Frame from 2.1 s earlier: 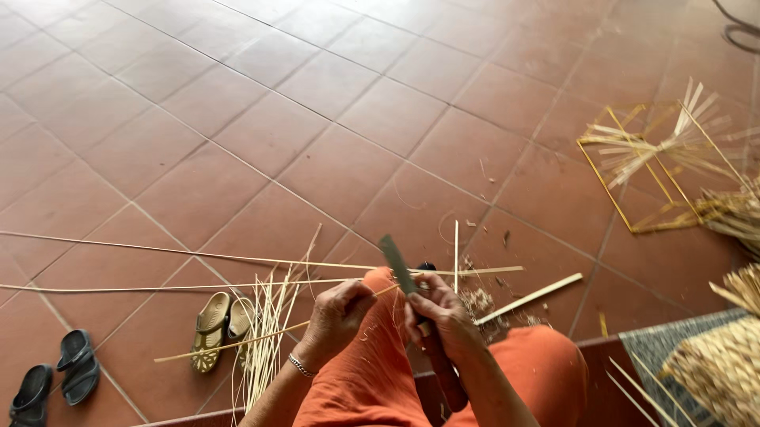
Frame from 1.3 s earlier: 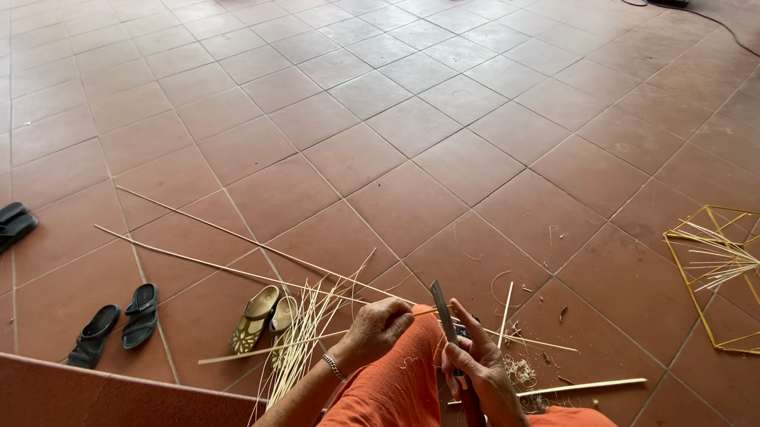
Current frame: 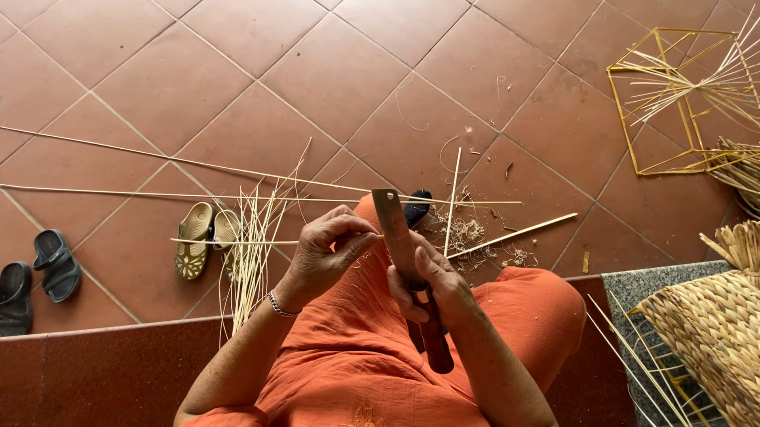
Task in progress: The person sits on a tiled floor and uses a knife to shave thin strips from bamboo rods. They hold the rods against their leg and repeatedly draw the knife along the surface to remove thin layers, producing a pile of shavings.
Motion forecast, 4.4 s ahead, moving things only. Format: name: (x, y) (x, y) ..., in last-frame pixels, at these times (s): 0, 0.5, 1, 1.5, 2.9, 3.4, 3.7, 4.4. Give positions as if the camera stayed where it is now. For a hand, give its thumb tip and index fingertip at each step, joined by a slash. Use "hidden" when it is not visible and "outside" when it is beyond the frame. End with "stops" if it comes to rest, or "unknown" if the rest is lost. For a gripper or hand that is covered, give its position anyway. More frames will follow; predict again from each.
thin bamboo strip: (285, 242) (308, 262) (295, 254) (280, 238) (284, 244) (288, 241) stops
left hand: (375, 240)/(374, 234) (392, 247)/(393, 243) (384, 238)/(387, 231) (388, 240)/(385, 235) stops
right hand: (424, 244)/(389, 224) (432, 234)/(393, 223) (436, 249)/(396, 224) stops

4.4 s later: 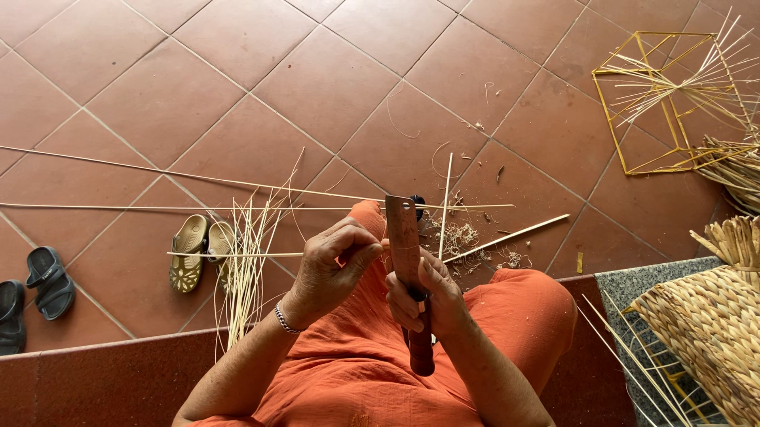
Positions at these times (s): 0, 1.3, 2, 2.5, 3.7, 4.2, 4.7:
knife with dark wooden handle: (412, 282) (406, 281) (400, 284) (407, 280) (403, 318) hidden hidden
thin bamboo strip: (283, 255) (271, 260) (259, 267) (256, 268) (301, 251) (264, 238) (289, 231)
left hand: (382, 249)/(377, 248) (369, 251)/(365, 249) (371, 254)/(360, 255) (363, 254)/(360, 254) (353, 298)/(358, 297) (331, 366)/(337, 365) (348, 368)/(348, 367)
right hand: (429, 259)/(385, 242) (422, 251)/(379, 240) (412, 251)/(373, 248) (423, 245)/(369, 243) (429, 289)/(386, 310) unknown

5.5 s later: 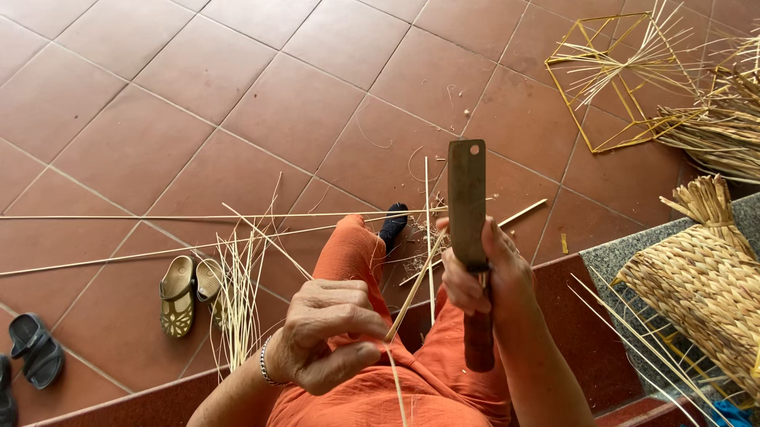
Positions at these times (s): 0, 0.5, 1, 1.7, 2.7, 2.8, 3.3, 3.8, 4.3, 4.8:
knife with dark wooden handle: (471, 255) (495, 223) (444, 295) (452, 244) (401, 269) (396, 264) (401, 241) (405, 233) stops
thin bamboo strip: (332, 299) (350, 292) (383, 277) (382, 247) (394, 227) (407, 228) (373, 213) (375, 207) (380, 206) (378, 178)
left hand: (381, 347)/(383, 338) (365, 295)/(364, 290) (366, 286)/(361, 271) (350, 257)/(345, 257) (359, 245)/(357, 243) (359, 243)/(355, 243) (365, 225)/(369, 221) (362, 220)/(364, 219) (358, 219)/(360, 220) (340, 205)/(342, 202)
right hand: (499, 221)/(440, 224) (520, 188)/(475, 183) (464, 276)/(408, 253) (468, 214)/(426, 216) (409, 240)/(372, 239) (401, 235)/(370, 241) (404, 201)/(373, 210) (401, 186)/(370, 192) (405, 175)/(374, 183) (411, 185)/(373, 185)

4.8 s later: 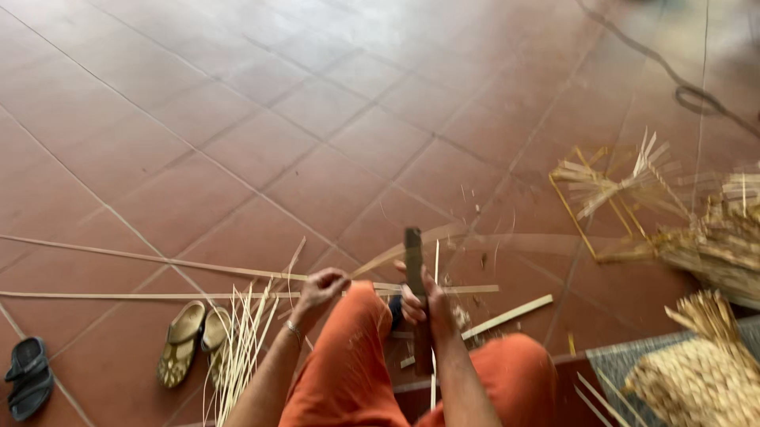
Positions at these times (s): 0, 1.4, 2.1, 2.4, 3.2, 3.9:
knife with dark wooden handle: (418, 299) (408, 413) (456, 329) (458, 312) (448, 305) (440, 307)
thin bamboo strip: (398, 249) (475, 357) (408, 328) (419, 298) (423, 278) (443, 275)
left hand: (361, 269)/(363, 266) (325, 366)/(324, 343) (360, 350)/(353, 340) (358, 340)/(355, 332) (356, 347)/(364, 336) (340, 317)/(332, 279)
right hand: (426, 259)/(392, 255) (451, 418)/outside (476, 301)/(431, 298) (478, 283)/(437, 281) (464, 273)/(429, 273) (453, 275)/(419, 277)

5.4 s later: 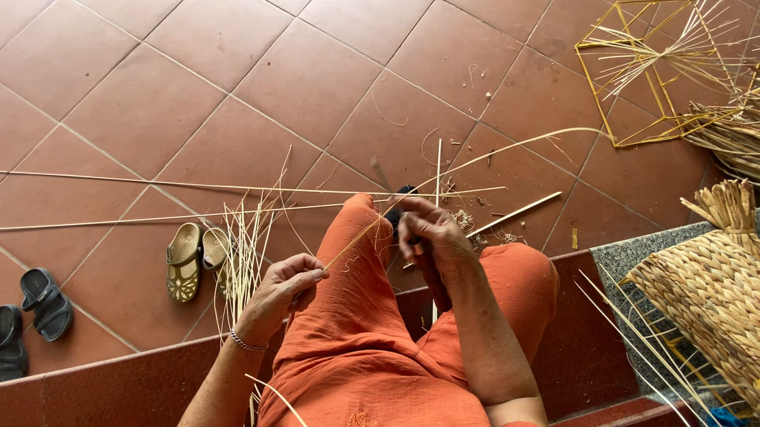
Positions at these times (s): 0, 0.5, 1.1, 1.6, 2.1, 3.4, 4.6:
knife with dark wooden handle: (416, 243) (414, 237) (415, 240) (416, 241) (453, 224) (398, 263) (425, 234)
thin bamboo strip: (439, 174) (423, 185) (428, 184) (445, 186) (453, 185) (391, 230) (410, 212)
left hand: (317, 271)/(323, 274) (353, 249)/(350, 236) (356, 240)/(368, 239) (337, 224)/(346, 228) (235, 226)/(241, 232) (341, 223)/(349, 228) (234, 190)/(192, 162)
right hand: (407, 216)/(394, 204) (412, 215)/(403, 202) (415, 221)/(402, 208) (416, 223)/(403, 209) (459, 203)/(447, 184) (397, 256)/(382, 249) (417, 213)/(411, 204)

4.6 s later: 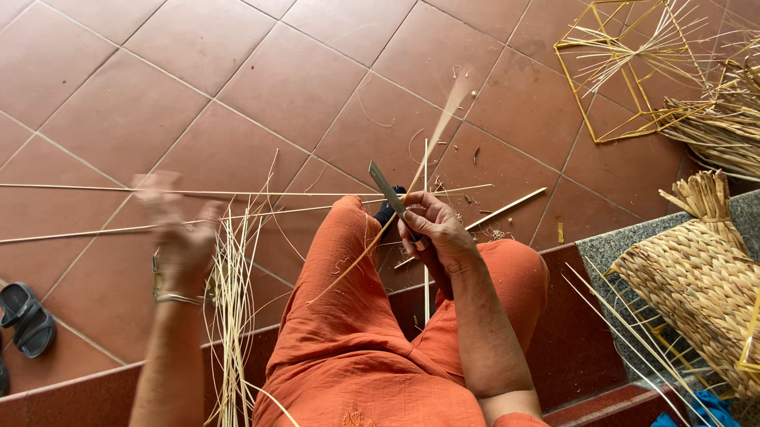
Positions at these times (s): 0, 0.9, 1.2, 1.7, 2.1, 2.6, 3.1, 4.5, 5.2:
knife with dark wooden handle: (413, 232) (368, 271) (365, 271) (394, 246) (423, 228) (366, 254) (401, 233) (402, 236) (421, 229)
thin bamboo strip: (398, 211) (385, 200) (386, 201) (393, 202) (409, 197) (401, 180) (398, 197) (417, 176) (398, 192)
left hand: (220, 195)/(175, 168) (328, 259)/(336, 249) (324, 265)/(333, 256) (294, 279)/(304, 273) (249, 284)/(259, 276) (336, 252)/(336, 239) (299, 262)/(303, 257) (330, 256)/(333, 251) (294, 237)/(295, 235)
right hand: (405, 212)/(399, 203) (357, 253)/(342, 234) (353, 253)/(338, 241) (392, 223)/(380, 214) (422, 203)/(412, 191) (360, 236)/(351, 223) (401, 213)/(392, 202) (402, 214)/(390, 189) (421, 209)/(406, 189)

